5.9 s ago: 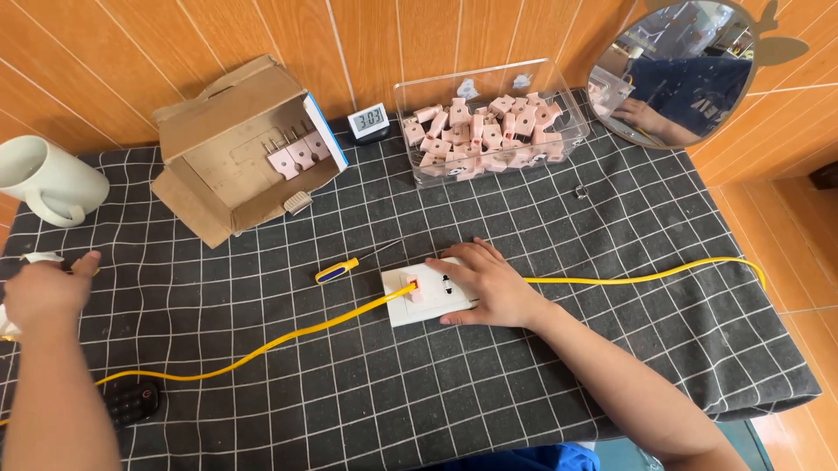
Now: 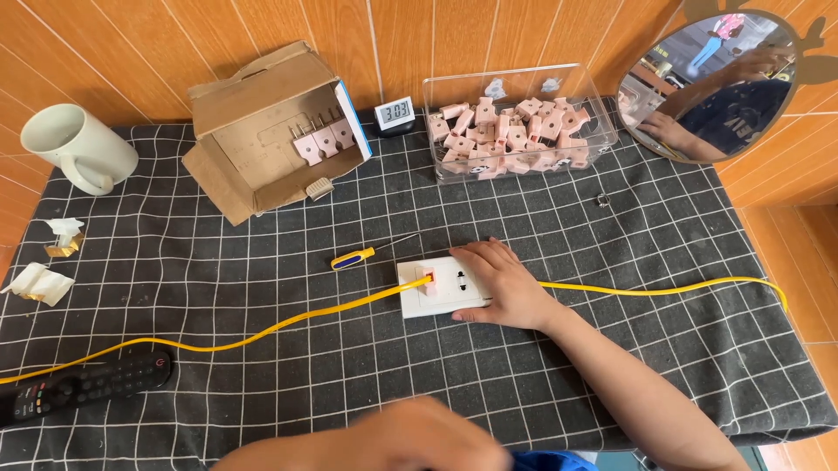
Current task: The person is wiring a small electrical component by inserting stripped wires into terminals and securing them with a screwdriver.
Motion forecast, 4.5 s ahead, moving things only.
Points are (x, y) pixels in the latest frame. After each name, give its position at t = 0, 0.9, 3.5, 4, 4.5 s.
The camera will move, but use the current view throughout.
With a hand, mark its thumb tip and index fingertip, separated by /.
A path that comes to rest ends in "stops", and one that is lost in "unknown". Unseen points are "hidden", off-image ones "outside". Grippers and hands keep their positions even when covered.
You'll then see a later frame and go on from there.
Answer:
small yellow-brown chunk: hidden (58, 254) (85, 265) stops
left hand: outside (61, 244)/(44, 251) unknown

